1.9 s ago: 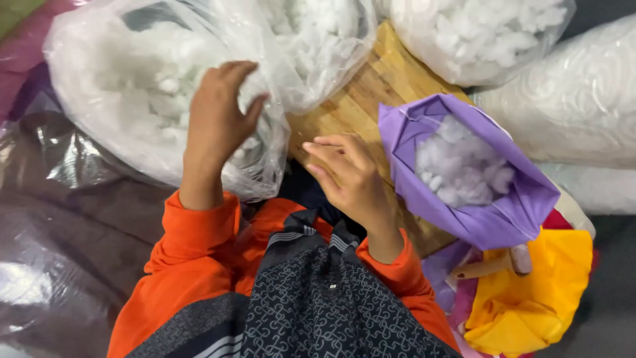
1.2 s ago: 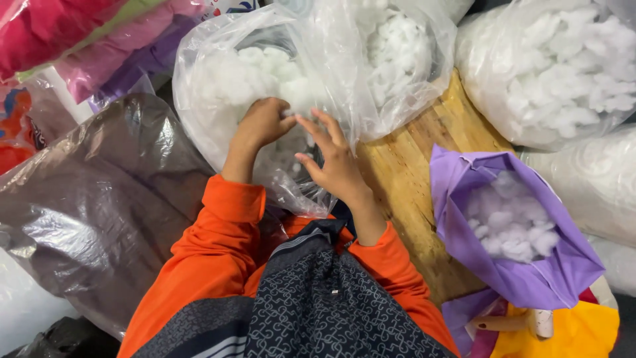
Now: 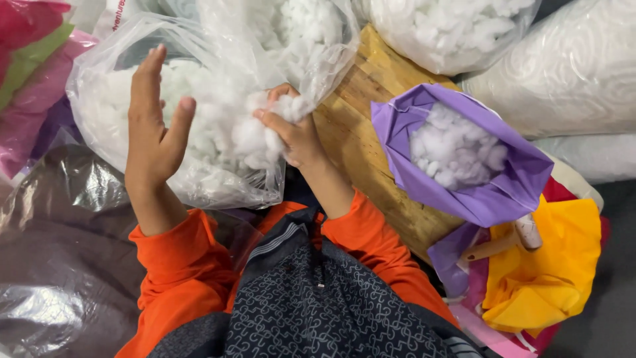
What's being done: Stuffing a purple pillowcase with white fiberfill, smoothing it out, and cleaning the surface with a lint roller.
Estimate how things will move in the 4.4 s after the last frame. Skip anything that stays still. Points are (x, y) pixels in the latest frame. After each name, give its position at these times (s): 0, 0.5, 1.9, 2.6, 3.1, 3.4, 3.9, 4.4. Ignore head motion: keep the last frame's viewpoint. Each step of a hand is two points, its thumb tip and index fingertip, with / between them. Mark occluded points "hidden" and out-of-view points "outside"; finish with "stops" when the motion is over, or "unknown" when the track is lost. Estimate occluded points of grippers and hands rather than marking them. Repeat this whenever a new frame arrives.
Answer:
handful of white fiberfill: (262, 129) (298, 133) (448, 120) (429, 114) (431, 120) (450, 129) (429, 106) (447, 109)
left hand: (189, 96)/(164, 49) (194, 128)/(194, 98) (466, 126)/(468, 111) (451, 120)/(445, 108) (454, 125)/(446, 113) (467, 137)/(465, 125) (442, 111)/(439, 90) (455, 116)/(465, 95)
right hand: (260, 112)/(273, 108) (319, 116)/(315, 107) (512, 177)/(517, 140) (502, 171)/(507, 168) (482, 342)/(462, 348) (497, 176)/(529, 162) (527, 161)/(532, 158) (507, 137)/(527, 119)

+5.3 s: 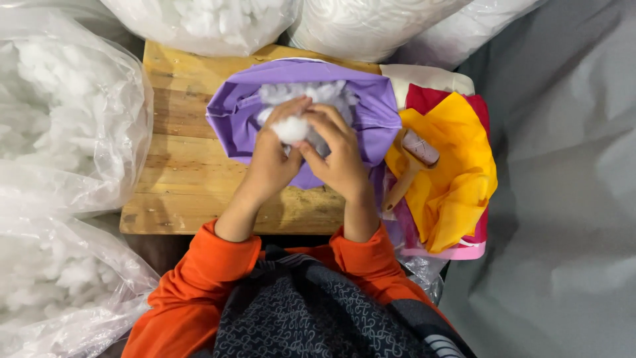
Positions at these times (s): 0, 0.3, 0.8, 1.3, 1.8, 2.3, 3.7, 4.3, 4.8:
purple pillowcase: (303, 117) (303, 117) (303, 117) (303, 117) (293, 117) (296, 122) (302, 151) (289, 144) (288, 148)
handful of white fiberfill: (291, 128) (308, 119) (306, 127) hidden hidden hidden hidden hidden hidden
left hand: (296, 139)/(309, 101) (272, 119)/(283, 112) (291, 134)/(295, 118) (182, 118)/(186, 106) (221, 107)/(246, 109) (165, 115)/(184, 96) (207, 116)/(230, 104) (250, 148)/(250, 141) (273, 145)/(282, 136)
right hand: (296, 138)/(298, 118) (347, 113)/(339, 107) (318, 137)/(304, 111) (414, 119)/(425, 98) (387, 106)/(364, 103) (442, 118)/(425, 105) (336, 168)/(358, 181) (324, 165)/(325, 156) (327, 160)/(326, 137)

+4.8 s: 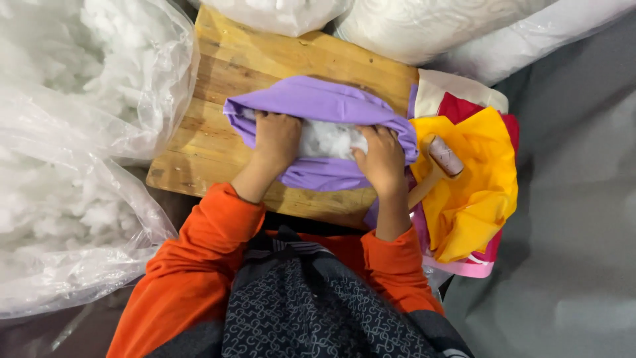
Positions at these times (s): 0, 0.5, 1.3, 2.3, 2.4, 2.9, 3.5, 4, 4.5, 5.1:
handful of white fiberfill: hidden hidden hidden (24, 234) (24, 237) (44, 244) (288, 163) (291, 129) (288, 112) (265, 123)
left hand: (306, 127)/(315, 121) (307, 153)/(314, 130) (131, 212)/(112, 186) (33, 240)/(18, 231) (31, 242)/(17, 232) (54, 238)/(30, 231) (273, 154)/(263, 132) (285, 131)/(274, 105) (298, 121)/(287, 100) (289, 129)/(266, 103)
right hand: (354, 152)/(357, 128) (351, 156)/(349, 125) (225, 196)/(218, 186) (84, 252)/(38, 217) (87, 246)/(40, 212) (56, 285)/(42, 233) (327, 176)/(328, 179) (378, 137)/(381, 133) (354, 127)/(365, 100) (356, 125)/(349, 115)

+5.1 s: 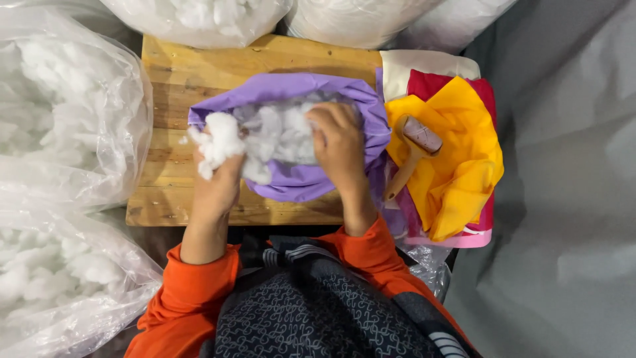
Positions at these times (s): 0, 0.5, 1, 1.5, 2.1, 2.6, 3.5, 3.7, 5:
handful of white fiberfill: (225, 142) (264, 152) (270, 143) (220, 136) (296, 133) (303, 157) (310, 124) (306, 140) hidden
left hand: (250, 144)/(223, 121) (283, 157)/(266, 129) (301, 157)/(272, 123) (255, 138)/(237, 120) (288, 145)/(289, 124) (304, 176)/(322, 130) (265, 132)/(273, 110) (296, 154)/(318, 116) (177, 114)/(219, 124)
right hand: (317, 126)/(307, 118) (294, 167)/(289, 149) (319, 152)/(321, 148) (363, 124)/(365, 124) (311, 145)/(306, 140) (303, 160)/(296, 157) (360, 119)/(358, 107) (314, 147)/(310, 134) (373, 134)/(361, 134)

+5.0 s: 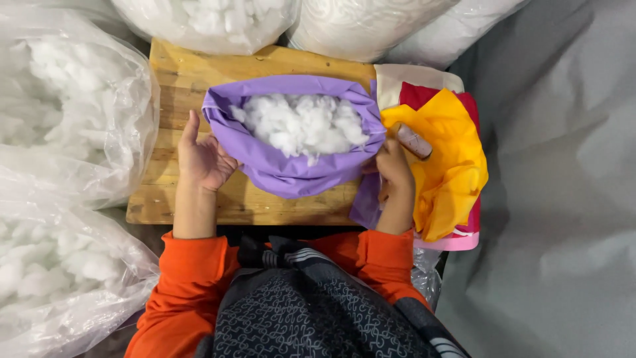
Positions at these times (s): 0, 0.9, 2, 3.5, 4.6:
purple pillowcase: (294, 134) (274, 128) (296, 137) (307, 135) (307, 135)
left hand: (192, 113)/(230, 124) (170, 113)/(193, 108) (202, 119)/(194, 106) (99, 252)/(61, 216) (18, 310)/outside
right hand: (372, 139)/(360, 139) (403, 110)/(376, 100) (407, 118)/(413, 104) (156, 279)/(127, 262) (77, 275)/(59, 250)

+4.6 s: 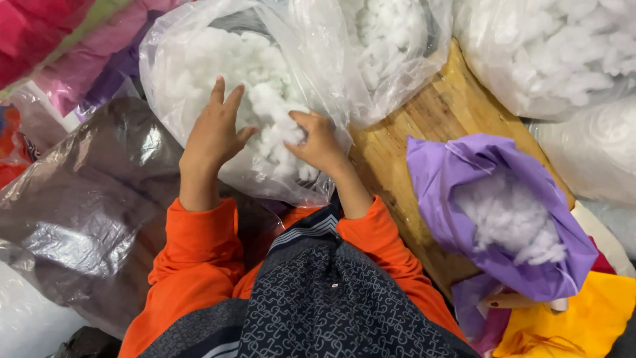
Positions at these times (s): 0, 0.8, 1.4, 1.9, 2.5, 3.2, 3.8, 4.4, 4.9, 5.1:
handful of white fiberfill: (280, 124) (460, 172) (541, 202) (564, 223) (489, 181) (479, 161) (453, 150) (483, 162) (468, 153) (492, 168)
left hand: (251, 133)/(242, 90) (449, 166)/(438, 142) (543, 172)/(517, 168) (616, 282)/(610, 239) (497, 194)/(498, 171) (446, 171)/(450, 150) (431, 165)/(437, 148) (433, 160)/(442, 145) (429, 159)/(439, 147) (428, 159)/(440, 147)
right hand: (280, 142)/(286, 118) (456, 194)/(490, 188) (598, 253)/(635, 251) (558, 241)/(597, 228) (519, 223)/(529, 216) (478, 224)/(482, 189) (557, 210)/(586, 192) (510, 213)/(539, 183) (527, 203)/(564, 189) (537, 208)/(543, 205)

